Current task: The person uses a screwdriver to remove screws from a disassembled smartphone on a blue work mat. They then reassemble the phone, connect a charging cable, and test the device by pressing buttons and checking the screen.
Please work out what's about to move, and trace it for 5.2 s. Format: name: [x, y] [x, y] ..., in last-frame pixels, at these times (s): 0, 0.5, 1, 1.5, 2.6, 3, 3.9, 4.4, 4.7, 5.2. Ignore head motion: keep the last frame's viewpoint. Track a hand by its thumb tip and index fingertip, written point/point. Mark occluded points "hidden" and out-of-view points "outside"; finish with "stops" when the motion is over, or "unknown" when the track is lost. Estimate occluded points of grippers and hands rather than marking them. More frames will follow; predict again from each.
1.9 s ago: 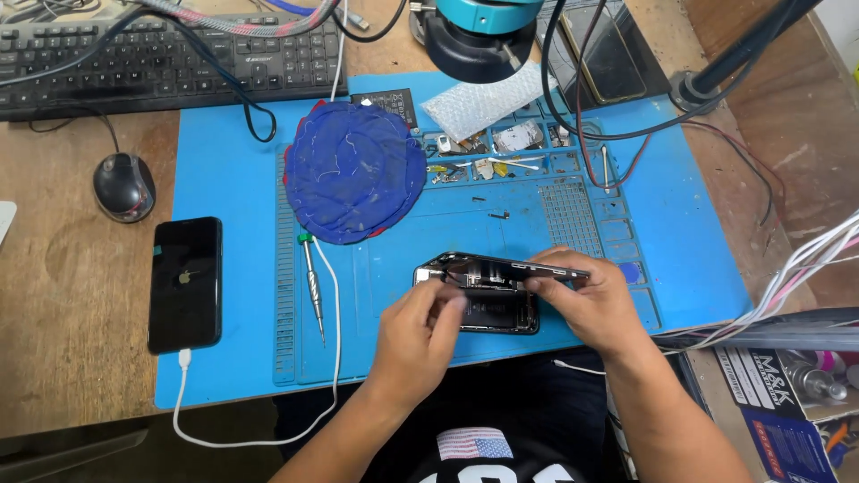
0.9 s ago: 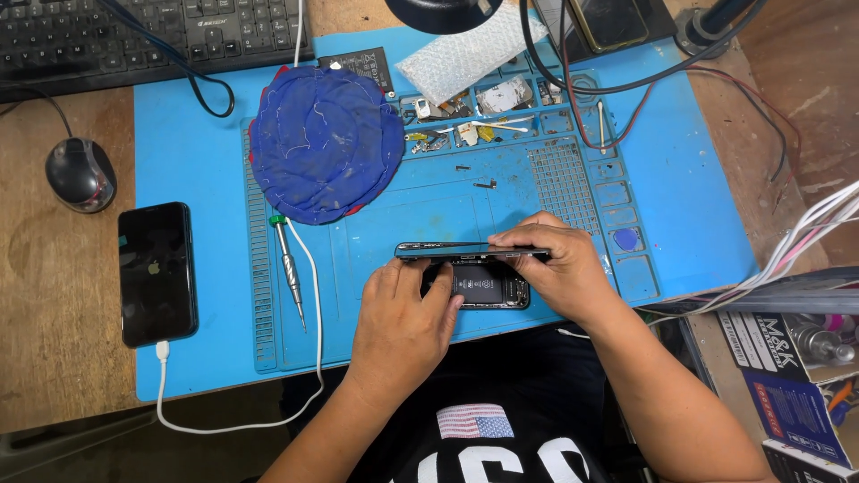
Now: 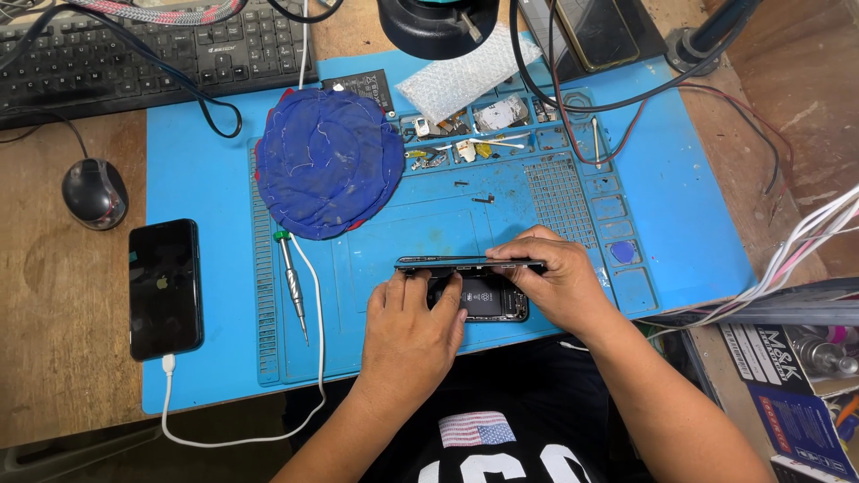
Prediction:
black smartphone with loose screen: [475, 288] [474, 288] [475, 287] [475, 287] [472, 285] [472, 284] [468, 278] [463, 271] stops
left hand: [463, 311]/[457, 275] [460, 311]/[455, 276] [465, 311]/[455, 276] [458, 301]/[454, 274] [456, 305]/[455, 274] [457, 302]/[454, 273] [459, 306]/[446, 273] [358, 289]/[345, 248] [393, 264]/[399, 236] [389, 257]/[405, 249]
right hand: [500, 267]/[490, 255] [498, 267]/[490, 254] [497, 266]/[489, 254] [497, 266]/[488, 254] [496, 261]/[490, 252] [499, 263]/[493, 248] [508, 256]/[508, 234] [520, 249]/[515, 236] [527, 254]/[535, 205] [492, 299]/[485, 285]

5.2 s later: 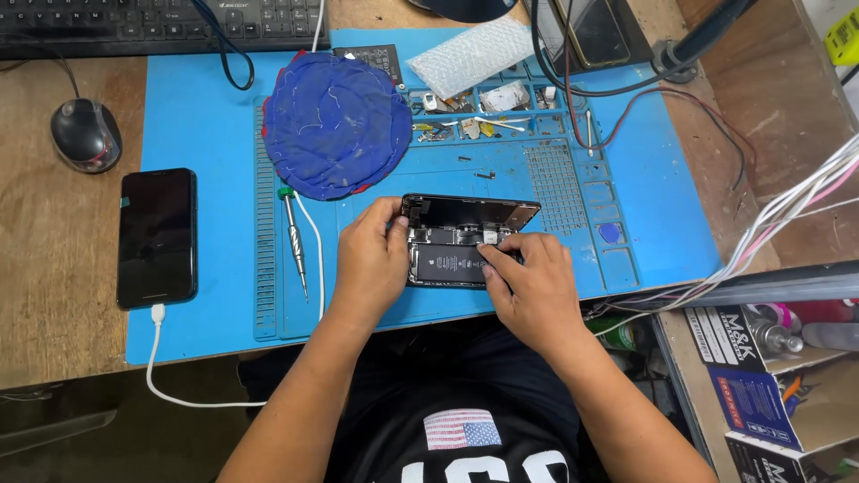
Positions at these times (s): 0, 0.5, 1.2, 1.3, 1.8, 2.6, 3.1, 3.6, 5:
black smartphone with loose screen: [462, 243] [460, 240] [462, 242] [464, 245] [465, 259] stops
white charging cable: hidden hidden hidden hidden hidden [559, 340] [586, 314] [541, 259] [532, 256]
left hand: [395, 219]/[411, 213] [396, 217]/[413, 208] [397, 220]/[410, 211] [396, 223]/[408, 213] [391, 261]/[413, 238] [405, 257]/[409, 235] [403, 257]/[406, 229] [397, 260]/[394, 224] [396, 260]/[392, 226]
right hand: [490, 266]/[484, 253] [486, 263]/[482, 249] [494, 262]/[488, 252] [515, 265]/[517, 248] [535, 284]/[527, 276] [575, 353]/[567, 343] [595, 320]/[588, 302] [550, 267]/[545, 254] [541, 263]/[537, 252]

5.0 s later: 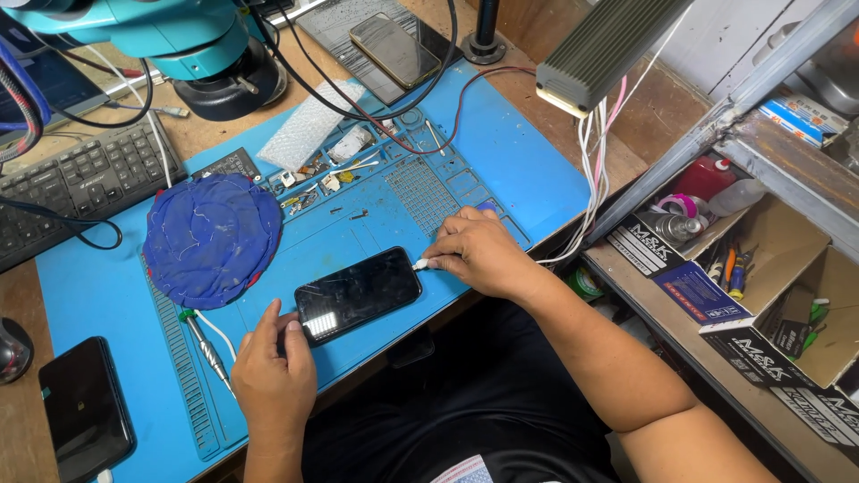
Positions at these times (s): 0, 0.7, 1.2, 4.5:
white charging cable: [423, 264] [419, 266] [413, 271] [417, 282]
left hand: [291, 328]/[277, 300] [298, 329]/[283, 301] [294, 330]/[288, 310] [327, 305]/[301, 283]
right hand: [428, 268]/[422, 259] [423, 268]/[418, 262] [417, 275]/[413, 270] [410, 315]/[413, 283]

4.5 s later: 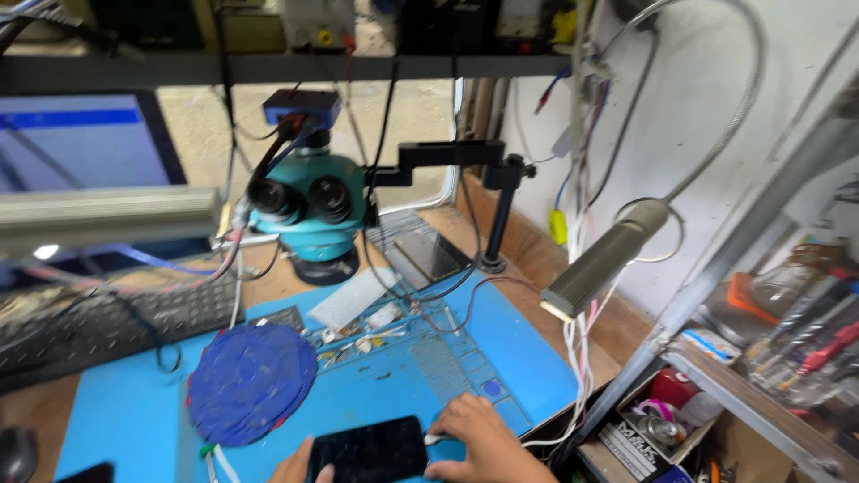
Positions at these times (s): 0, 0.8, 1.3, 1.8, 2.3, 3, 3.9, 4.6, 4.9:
left hand: [333, 460]/[310, 434] [301, 477]/[302, 439] [305, 476]/[310, 442] [310, 475]/[311, 446] [314, 471]/[313, 444] [310, 476]/[313, 444] stops

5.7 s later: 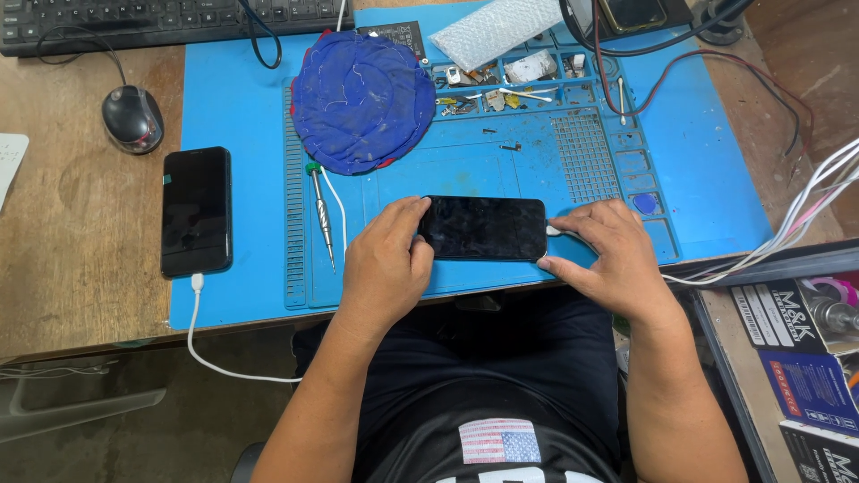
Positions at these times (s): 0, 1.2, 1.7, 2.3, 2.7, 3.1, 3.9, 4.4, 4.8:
left hand: [414, 235]/[427, 200] [431, 264]/[439, 184] [410, 260]/[426, 184] [403, 253]/[420, 187] [403, 254]/[420, 189] [403, 252]/[421, 189] [403, 254]/[424, 191] [404, 256]/[424, 193] [416, 257]/[422, 194]

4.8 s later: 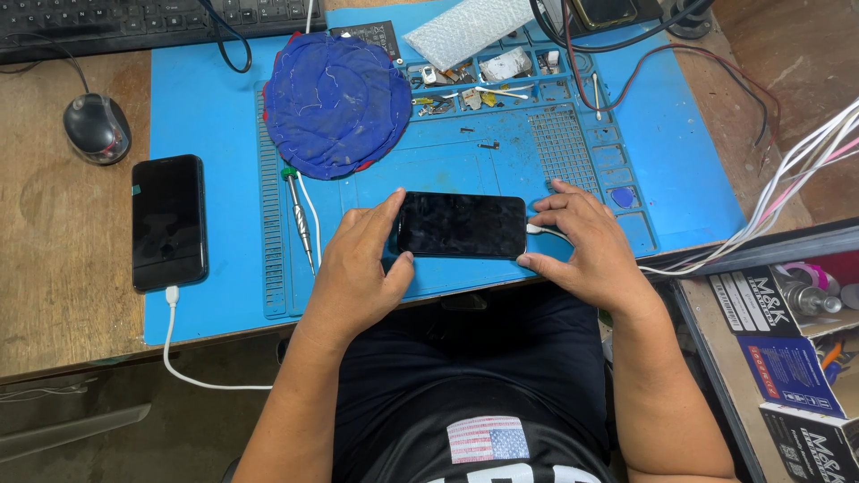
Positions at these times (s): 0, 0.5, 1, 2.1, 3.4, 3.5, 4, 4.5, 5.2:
left hand: [397, 259]/[400, 195] [392, 249]/[397, 199] [396, 247]/[402, 206] stops

